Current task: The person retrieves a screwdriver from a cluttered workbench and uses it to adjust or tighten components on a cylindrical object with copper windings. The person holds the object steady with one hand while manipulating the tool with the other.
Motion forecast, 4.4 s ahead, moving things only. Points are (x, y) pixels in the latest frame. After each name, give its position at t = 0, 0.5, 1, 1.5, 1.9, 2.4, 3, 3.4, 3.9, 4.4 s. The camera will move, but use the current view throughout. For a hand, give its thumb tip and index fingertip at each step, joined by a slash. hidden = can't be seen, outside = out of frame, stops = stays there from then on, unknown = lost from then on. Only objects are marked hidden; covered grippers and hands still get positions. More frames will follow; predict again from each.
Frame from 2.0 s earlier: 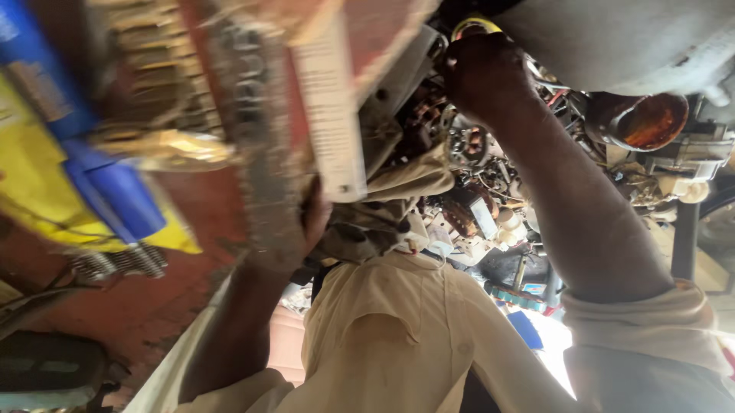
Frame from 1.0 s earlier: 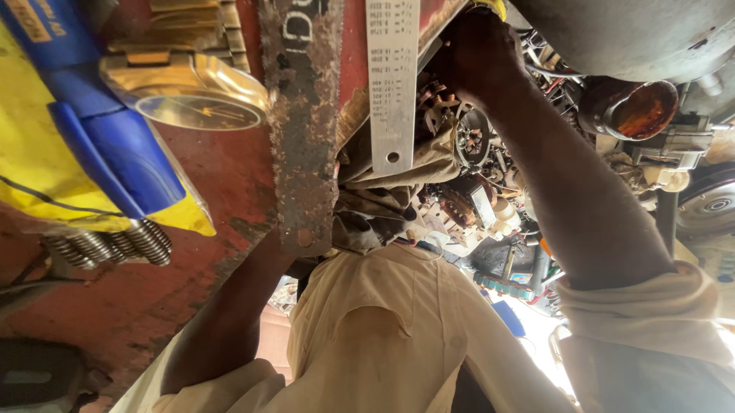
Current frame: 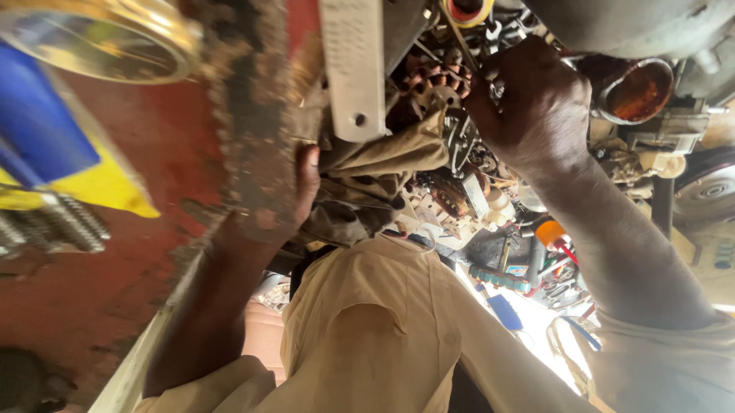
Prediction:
fan stator with copper windings: (500, 279) (500, 279) (500, 279) (500, 279) (500, 279) (500, 279) (500, 279) (528, 190) (528, 190) (535, 200)
metal tweezers: (462, 46) (544, 141) (604, 211) (567, 271) (547, 303) (514, 287) (511, 262) (517, 263) (515, 270) (513, 258)
left hand: (318, 157)/(279, 115) (297, 146)/(276, 142) (253, 173)/(235, 152) (304, 190)/(285, 160) (342, 203)/(331, 168) (412, 204)/(423, 161) (500, 214)/(521, 168) (495, 201)/(521, 180) (486, 181)/(513, 169) (492, 201)/(525, 190)
right hand: (491, 76)/(493, 75) (563, 94)/(568, 95) (611, 213)/(624, 200) (585, 303)/(587, 294) (539, 304)/(555, 299) (500, 283)/(508, 280) (499, 263)/(504, 259) (497, 260)/(509, 258) (493, 260)/(507, 260) (495, 248)/(508, 249)

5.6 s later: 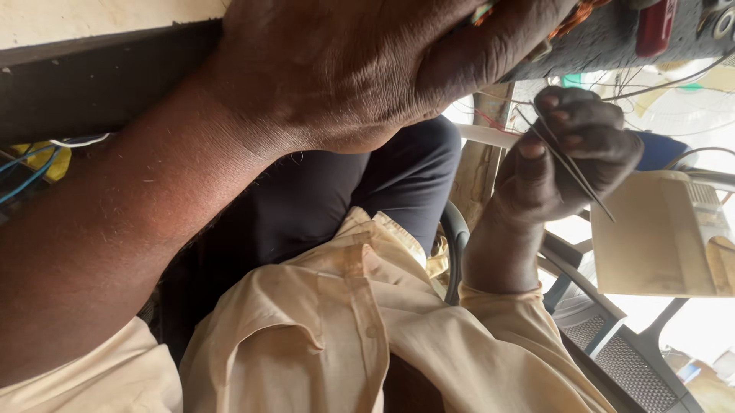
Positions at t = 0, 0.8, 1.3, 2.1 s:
fan stator with copper windings: (531, 21) outside outside outside
metal tweezers: (567, 163) (556, 134) (542, 128) (538, 130)
left hand: (431, 68)/(507, 3) (435, 62)/outside (432, 67)/outside (425, 43)/outside
right hand: (534, 143)/(576, 140) (505, 122)/(540, 112) (494, 110)/(527, 108) (501, 114)/(536, 115)

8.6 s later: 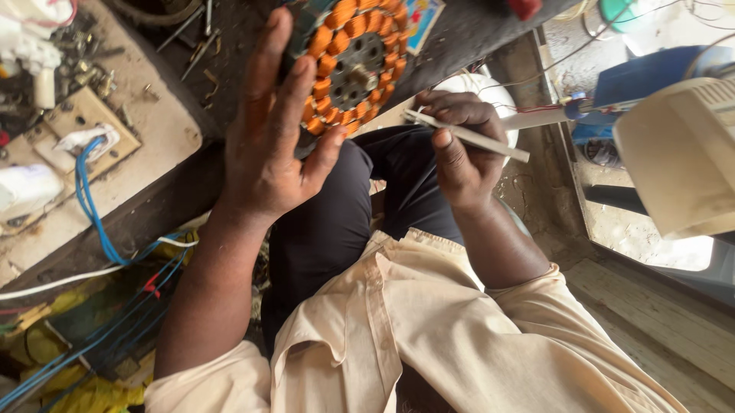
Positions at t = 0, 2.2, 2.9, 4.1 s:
fan stator with copper windings: (350, 67) (330, 40) (352, 66) (358, 75)
left hand: (339, 128)/(303, 68) (312, 116)/(281, 61) (322, 121)/(309, 58) (324, 124)/(312, 72)
right hand: (439, 133)/(445, 120) outside (427, 110)/(441, 89) (421, 111)/(433, 98)

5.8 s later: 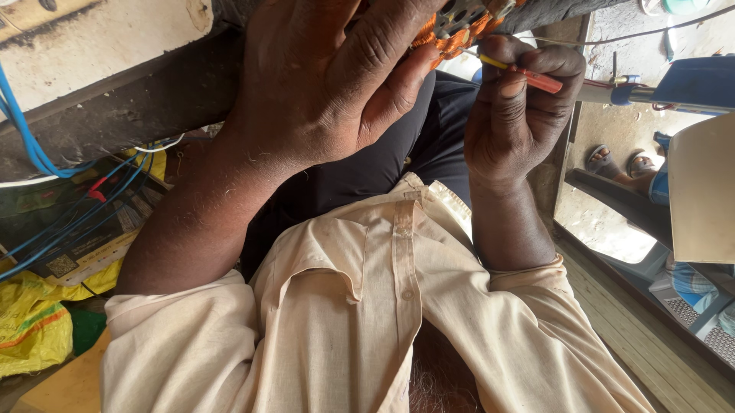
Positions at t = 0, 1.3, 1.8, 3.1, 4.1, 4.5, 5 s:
fan stator with copper windings: (457, 21) (452, 32) (448, 35) (423, 35) (434, 21) (430, 15) (421, 16)
small red-handled screwdriver: (519, 71) (520, 73) (517, 75) (492, 76) (520, 119) (544, 98) (525, 84)
left hand: (386, 71)/outside (382, 79)/(406, 10) (382, 80)/(409, 9) (394, 86)/(370, 17) (387, 93)/(380, 47) (390, 97)/(381, 69) (384, 91)/(391, 65)
right hand: (512, 81)/(534, 61) (511, 82)/(533, 63) (514, 81)/(531, 64) (483, 80)/(506, 65) (504, 120)/(556, 89) (535, 93)/(666, 47) (501, 84)/(606, 26)

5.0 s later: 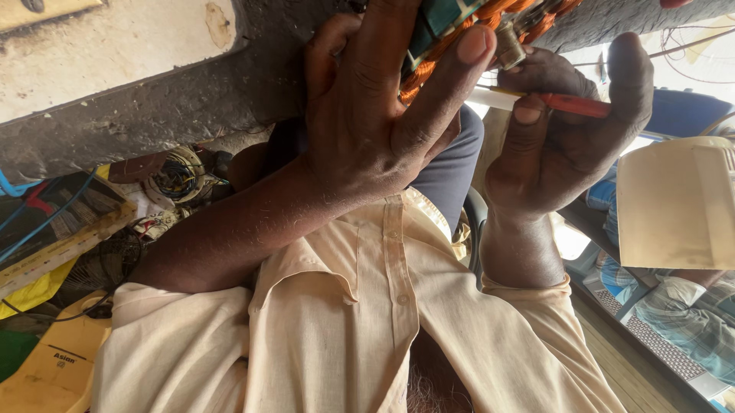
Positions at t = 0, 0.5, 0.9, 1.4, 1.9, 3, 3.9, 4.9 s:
fan stator with copper windings: (473, 23) (459, 33) (455, 32) (449, 37) (451, 40) (486, 37) (475, 41) (436, 45)
small red-handled screwdriver: (551, 101) (552, 90) (554, 88) (548, 89) (551, 89) (544, 111) (545, 106) (539, 117)
left hand: (409, 93)/(454, 72) (425, 93)/(471, 61) (430, 95)/(473, 61) (447, 97)/(485, 53) (446, 98)/(495, 52) (428, 98)/(474, 42) (425, 102)/(458, 31) (427, 91)/(475, 41)
right hand: (530, 99)/(631, 55) (528, 85)/(621, 42) (524, 79)/(623, 36) (520, 78)/(619, 36) (524, 83)/(627, 30) (535, 108)/(562, 98) (535, 100)/(565, 90) (524, 116)/(562, 99)

